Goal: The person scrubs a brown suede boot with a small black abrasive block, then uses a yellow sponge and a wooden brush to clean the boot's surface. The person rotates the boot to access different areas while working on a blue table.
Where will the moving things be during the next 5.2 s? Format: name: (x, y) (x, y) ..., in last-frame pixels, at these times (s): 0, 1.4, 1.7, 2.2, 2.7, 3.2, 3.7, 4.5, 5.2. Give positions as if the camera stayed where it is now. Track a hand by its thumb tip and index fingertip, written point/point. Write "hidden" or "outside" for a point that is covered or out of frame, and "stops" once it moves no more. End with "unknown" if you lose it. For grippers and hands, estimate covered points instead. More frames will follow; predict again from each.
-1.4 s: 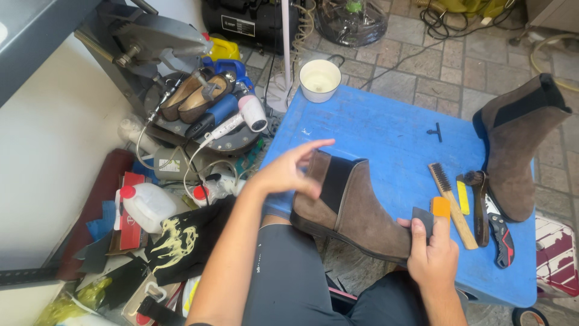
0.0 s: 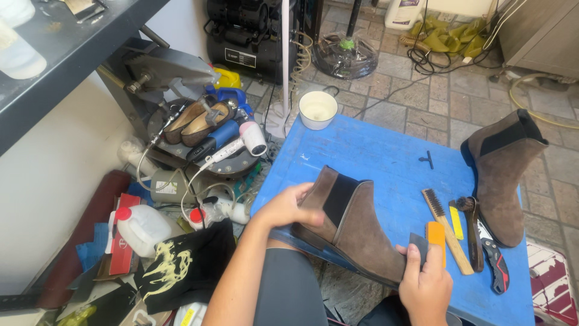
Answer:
brown suede Chelsea boot: (351, 226) (356, 242) (351, 250) (353, 231) (338, 215) (333, 213) (324, 214) (324, 218) (334, 203)
small dark gray abrasive pad: (418, 246) (410, 256) (419, 261) (408, 267) (393, 246) (381, 278) (380, 289) (403, 277) (418, 233)
left hand: (317, 218)/(321, 190) (372, 224)/(360, 184) (369, 202)/(358, 186) (373, 188)/(375, 183) (319, 186)/(322, 183) (359, 238)/(313, 194) (303, 147)/(319, 133) (273, 174)/(280, 162) (291, 194)/(278, 178)
right hand: (412, 246)/(422, 238) (407, 259)/(408, 252) (417, 259)/(411, 253) (405, 267)/(398, 258) (390, 247)/(388, 239) (378, 276)/(375, 268) (375, 290)/(372, 277) (373, 276)/(394, 276) (400, 235)/(406, 235)

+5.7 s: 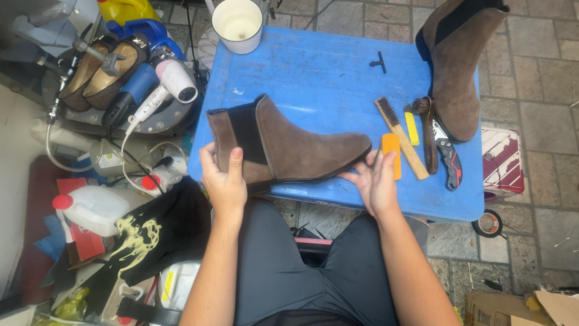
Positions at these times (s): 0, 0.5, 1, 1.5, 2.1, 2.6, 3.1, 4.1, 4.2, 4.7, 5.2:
small dark gray abrasive pad: (377, 154) (358, 161) hidden hidden hidden (361, 168) (351, 162) (349, 159) (339, 166) (346, 157) (355, 151)
left hand: (237, 150)/(221, 145) (250, 164)/(231, 145) (268, 165)/(240, 139) stops
right hand: (393, 154)/(370, 162) (362, 162)/(364, 157) (350, 166)/(350, 155) (331, 172)/(332, 164) (340, 172)/(337, 167) (372, 161)/(379, 152) (356, 152)/(359, 149) (342, 176)/(339, 160) (333, 179)/(330, 166) (341, 172)/(339, 157) (344, 167)/(343, 156)

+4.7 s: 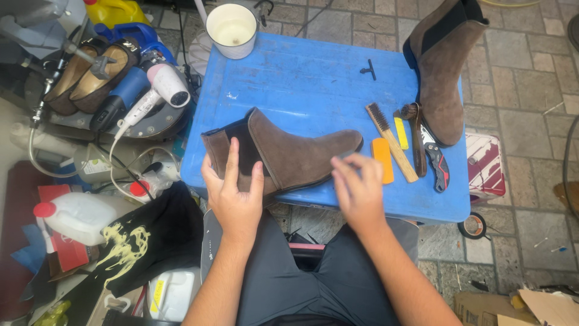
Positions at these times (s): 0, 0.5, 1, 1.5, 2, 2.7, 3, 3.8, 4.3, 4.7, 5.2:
small dark gray abrasive pad: (342, 158) (351, 152) (344, 156) (332, 167) (343, 161) (348, 157) (346, 156) (341, 157) (329, 165) hidden hidden
right hand: (336, 172)/(335, 158) (339, 168)/(339, 157) (336, 173)/(334, 161) (329, 176)/(327, 166) (340, 172)/(337, 162) (341, 175)/(343, 159) (357, 165)/(355, 158) (345, 166)/(345, 155) (331, 173)/(331, 165) (345, 166)/(343, 158) (340, 170)/(337, 162)

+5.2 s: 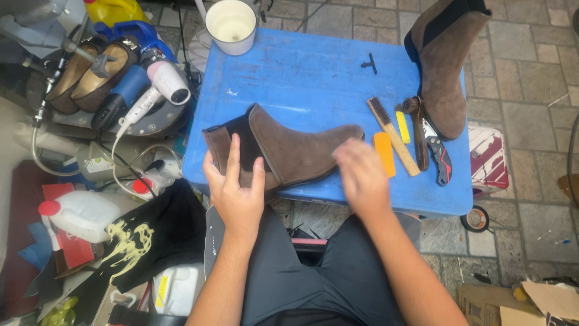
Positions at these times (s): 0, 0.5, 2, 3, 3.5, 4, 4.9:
right hand: (340, 164)/(337, 156) (334, 168)/(331, 161) (344, 168)/(343, 160) (330, 167)/(326, 162) (344, 167)/(333, 158) (345, 160)/(342, 152) (345, 157)/(342, 151)

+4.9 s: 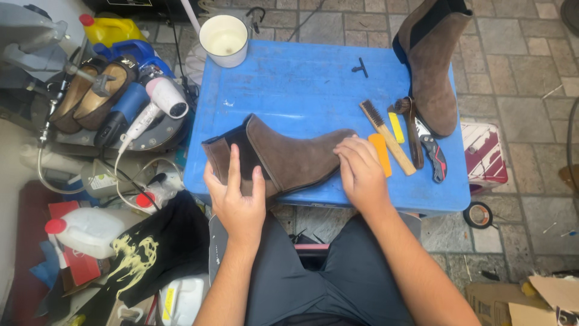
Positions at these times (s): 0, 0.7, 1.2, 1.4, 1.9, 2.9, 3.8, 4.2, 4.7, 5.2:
brown suede Chelsea boot: (277, 160) (274, 162) (276, 160) (280, 162) (285, 153) (290, 157) (296, 153) (295, 156) (297, 152) (293, 155)
small dark gray abrasive pad: hidden hidden hidden hidden hidden hidden hidden (339, 172) (341, 183) (356, 196)
small orange suede brush: (381, 152) (381, 152) (381, 152) (381, 152) (381, 152) (369, 155) (299, 180) (303, 161) (301, 177) (311, 202)
left hand: (260, 172)/(235, 148) (256, 170)/(231, 146) (254, 167)/(229, 144) (245, 157)/(235, 129) (256, 119)/(258, 100) (274, 116)/(266, 96) (281, 117)/(273, 102) (282, 114)/(275, 100) (281, 114)/(274, 101) (277, 114)/(271, 98)
right hand: (339, 162)/(337, 157) (335, 168)/(331, 163) (336, 189)/(332, 184) (381, 179)/(378, 183) (328, 200)/(359, 183) (361, 166)/(381, 170) (312, 192)/(340, 191) (307, 180)/(336, 180) (309, 186)/(339, 184) (318, 209)/(347, 199)

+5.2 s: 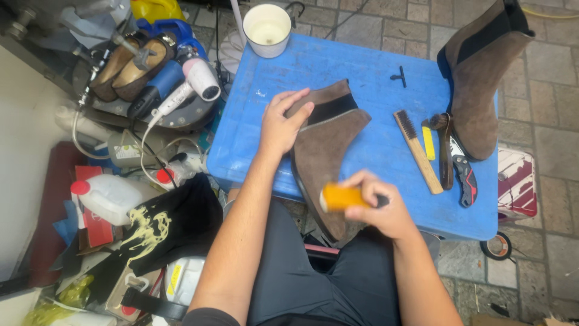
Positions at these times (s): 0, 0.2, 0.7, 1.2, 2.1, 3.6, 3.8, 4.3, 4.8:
small dark gray abrasive pad: (382, 200) (375, 183) (372, 195) (356, 174) (354, 141) (350, 179) (354, 190) (338, 202) (363, 191)
small orange suede brush: (344, 197) (346, 164) (340, 183) (327, 156) (326, 129) (322, 154) (315, 180) (309, 182) (343, 167)
left hand: (313, 105)/(308, 89) (311, 108)/(306, 92) (306, 102)/(304, 89) (302, 96)/(309, 89) (304, 101)/(311, 94) (287, 102)/(297, 93) (286, 101)/(297, 91) (287, 102)/(297, 92) (291, 100)/(299, 92)
right hand: (340, 207)/(372, 201) (342, 188)/(371, 192) (343, 195)/(373, 198) (329, 166)/(358, 172) (322, 150)/(352, 150) (322, 174)/(347, 183) (321, 193)/(351, 192) (320, 190)/(342, 196) (327, 181)/(353, 193)

